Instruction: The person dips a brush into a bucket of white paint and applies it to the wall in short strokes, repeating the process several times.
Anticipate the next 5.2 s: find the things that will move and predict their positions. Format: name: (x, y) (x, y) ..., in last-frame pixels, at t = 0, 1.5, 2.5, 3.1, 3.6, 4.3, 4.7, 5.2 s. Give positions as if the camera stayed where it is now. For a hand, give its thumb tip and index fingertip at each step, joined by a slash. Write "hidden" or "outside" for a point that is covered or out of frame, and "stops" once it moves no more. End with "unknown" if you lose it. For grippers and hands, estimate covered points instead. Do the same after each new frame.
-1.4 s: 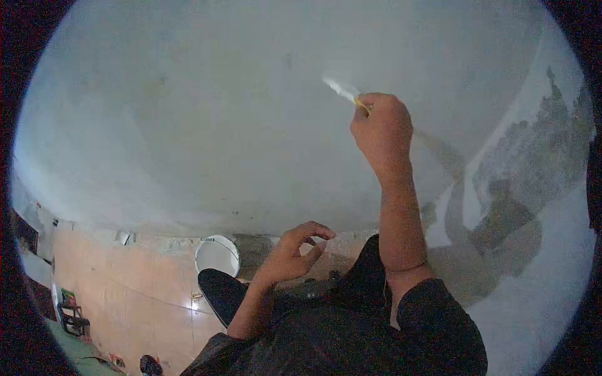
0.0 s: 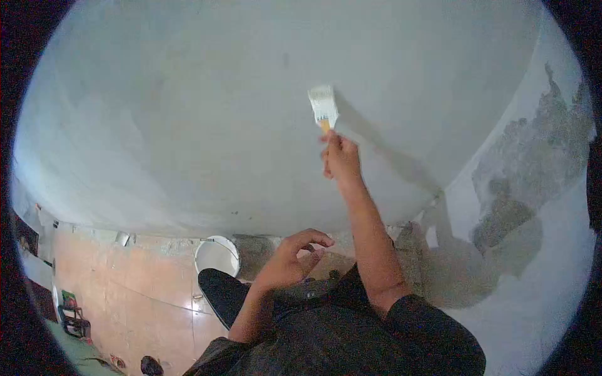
paintbrush with yellow and orange handle: (325, 120) (314, 163) (299, 170) (286, 51) (308, 187) (323, 120) (322, 184) (291, 54)
left hand: (320, 251)/(330, 241) (305, 245)/(312, 226) (295, 241)/(305, 221) (291, 256)/(298, 237) (299, 264)/(308, 246) (315, 271)/(325, 254) (320, 267)/(331, 250) (313, 257)/(323, 240)
right hand: (332, 131)/(320, 143) (314, 162)/(310, 180) (296, 172)/(298, 183) (288, 68)/(288, 88) (306, 192)/(307, 198) (325, 139)/(324, 145) (323, 188)/(321, 200) (294, 80)/(293, 96)

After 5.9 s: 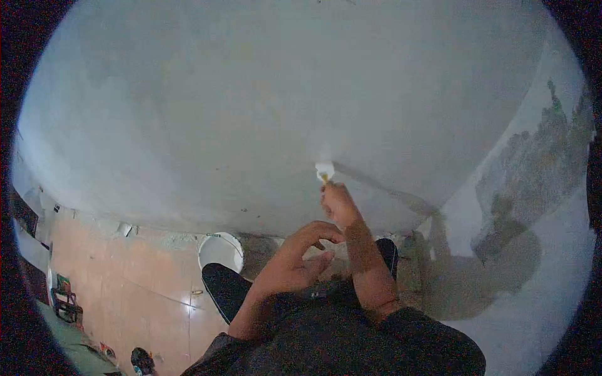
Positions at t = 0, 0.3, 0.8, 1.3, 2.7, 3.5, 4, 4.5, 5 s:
paintbrush with yellow and orange handle: (325, 178) (355, 89) (333, 182) (351, 119) (355, 118) (382, 93) (358, 155) (376, 127) (377, 95)
left hand: (330, 254)/(340, 238) (336, 257)/(348, 242) (340, 247)/(352, 231) (340, 239)/(352, 222) (350, 242)/(361, 226) (364, 249)/(376, 234) (368, 248)/(379, 235) stops
right hand: (320, 186)/(319, 193) (365, 97)/(351, 112) (334, 196)/(334, 195) (359, 119)/(351, 138) (356, 131)/(352, 149) (393, 93)/(382, 108) (358, 164)/(352, 178) (387, 117)/(379, 134) (383, 108)/(375, 133)

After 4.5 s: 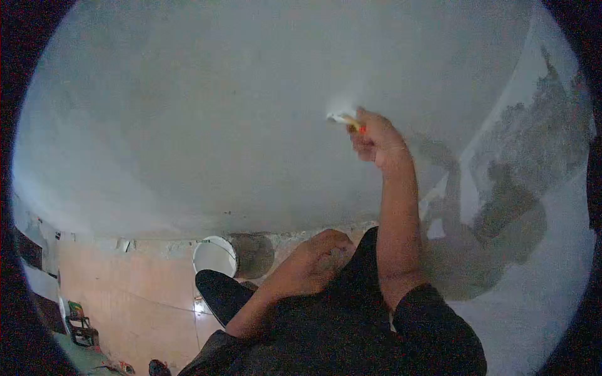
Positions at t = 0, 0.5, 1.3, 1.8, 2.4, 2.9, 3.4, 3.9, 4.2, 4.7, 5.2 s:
paintbrush with yellow and orange handle: (347, 119) (346, 81) (293, 222) (247, 255) (222, 270) (224, 265) (224, 266) (227, 277) (220, 277) (211, 275) (215, 271)
left hand: (339, 263)/(350, 248) (342, 261)/(353, 250) (291, 261)/(299, 247) (193, 250)/(193, 244) (176, 268)/(175, 263) (176, 270)/(173, 266) (175, 271)/(172, 267) (175, 271)/(173, 268) (177, 270)/(174, 266) (172, 267)/(169, 262) (159, 258)/(157, 255)
right hand: (360, 106)/(351, 127) (354, 95)/(348, 125) (303, 232)/(307, 234) (255, 258)/(258, 262) (225, 269)/(228, 274) (225, 265)/(227, 266) (223, 269)/(224, 270) (228, 278)/(233, 277) (222, 277)/(223, 275) (215, 271)/(217, 274) (227, 273)/(226, 274)

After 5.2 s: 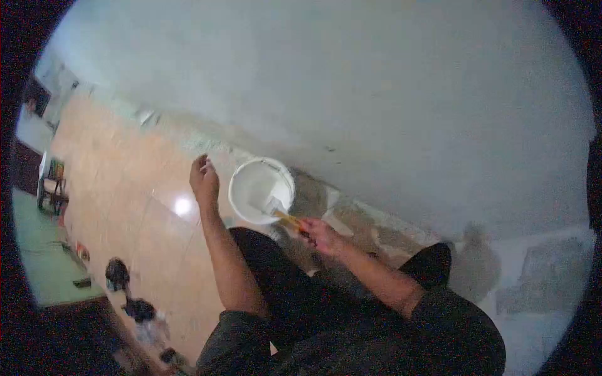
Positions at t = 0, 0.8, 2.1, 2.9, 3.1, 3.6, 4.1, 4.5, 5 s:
paintbrush with yellow and orange handle: (280, 214) (445, 209) (461, 219) (473, 105) (436, 137) (543, 111) (451, 155) (522, 128) (553, 98)
left hand: (208, 162)/(204, 155) (419, 233)/(417, 225) (450, 252)/(452, 240) (469, 235)/(478, 222) (459, 240)/(471, 226) (465, 241)/(477, 229) (468, 242)/(478, 230) (484, 237)/(497, 224) (498, 240)/(511, 227)
right hand: (299, 225)/(293, 223) (436, 247)/(432, 230) (456, 244)/(455, 231) (472, 118)/(456, 122) (433, 148)/(419, 155) (548, 113)/(532, 114) (449, 159)/(432, 167) (526, 128)/(515, 136) (553, 107)/(534, 110)

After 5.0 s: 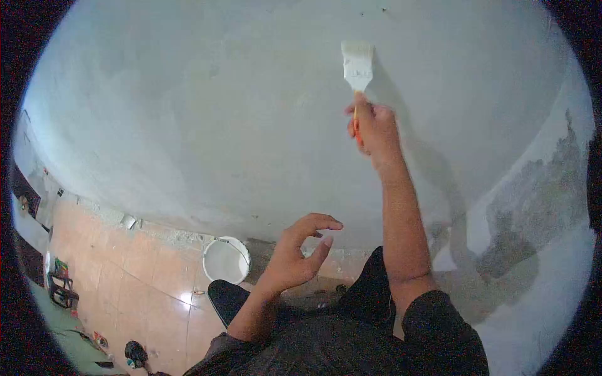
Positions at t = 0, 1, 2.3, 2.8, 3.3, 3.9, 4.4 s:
paintbrush with yellow and orange handle: (358, 86) (343, 113) (336, 111) (345, 75) (347, 149) (351, 127) (359, 154)
left hand: (328, 241)/(339, 226) (327, 257)/(341, 240) (316, 247)/(328, 234) (321, 256)/(331, 243) (324, 251)/(336, 236) (332, 254)/(344, 240) (337, 259)/(348, 246)
right hand: (357, 95)/(347, 113) (361, 132)/(357, 135) (334, 121)/(334, 109) (356, 104)/(344, 93) (352, 164)/(352, 157) (353, 156)/(350, 145) (366, 167)/(362, 158)

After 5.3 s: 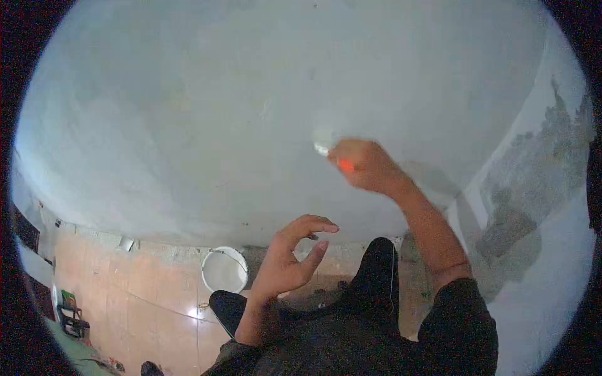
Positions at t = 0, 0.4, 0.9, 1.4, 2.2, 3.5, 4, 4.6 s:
paintbrush with yellow and orange handle: (330, 154) (306, 32) (318, 158) (312, 29) (316, 122) (239, 35) (284, 169) (263, 73)
left hand: (324, 245)/(335, 230) (313, 248)/(325, 231) (304, 253)/(317, 236) (305, 253)/(314, 238) (301, 261)/(309, 247) (288, 261)/(293, 248) (293, 264)/(297, 250) (301, 264)/(308, 253)
right hand: (338, 162)/(334, 156) (315, 50)/(303, 41) (324, 178)/(319, 171) (322, 49)/(306, 42) (329, 134)/(318, 124) (250, 46)/(234, 42) (287, 189)/(284, 185) (262, 85)/(258, 78)

